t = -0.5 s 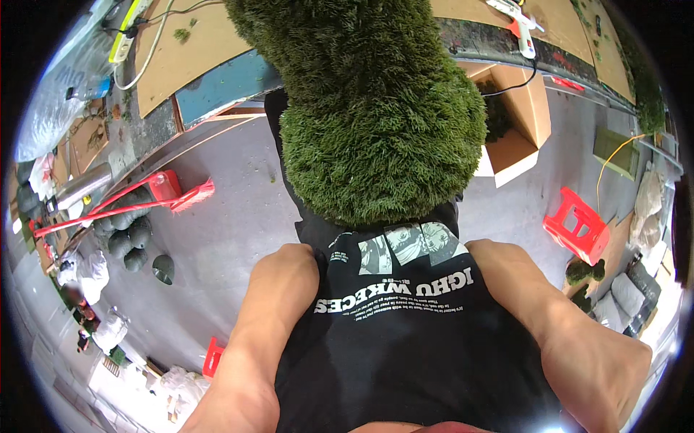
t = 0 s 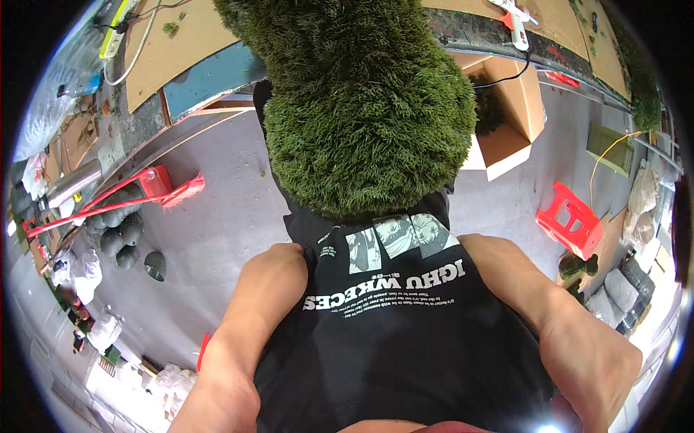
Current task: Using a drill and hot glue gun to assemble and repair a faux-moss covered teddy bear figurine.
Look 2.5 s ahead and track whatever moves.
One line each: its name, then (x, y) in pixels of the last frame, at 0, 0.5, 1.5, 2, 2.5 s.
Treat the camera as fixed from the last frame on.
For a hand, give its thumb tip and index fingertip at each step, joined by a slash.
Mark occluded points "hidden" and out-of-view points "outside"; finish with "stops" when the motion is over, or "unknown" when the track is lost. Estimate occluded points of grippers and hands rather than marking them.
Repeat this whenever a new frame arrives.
green faux-moss teddy bear figurine: (360, 89) (360, 89) (345, 49) (324, 13) (321, 7)
left hand: outside outside (276, 131)/(296, 112) (236, 78)/(266, 58) (236, 69)/(226, 56)
right hand: (582, 430)/(570, 426) (595, 393)/(589, 385) (471, 110)/(447, 89) (456, 41)/(426, 26) (443, 11)/(426, 12)

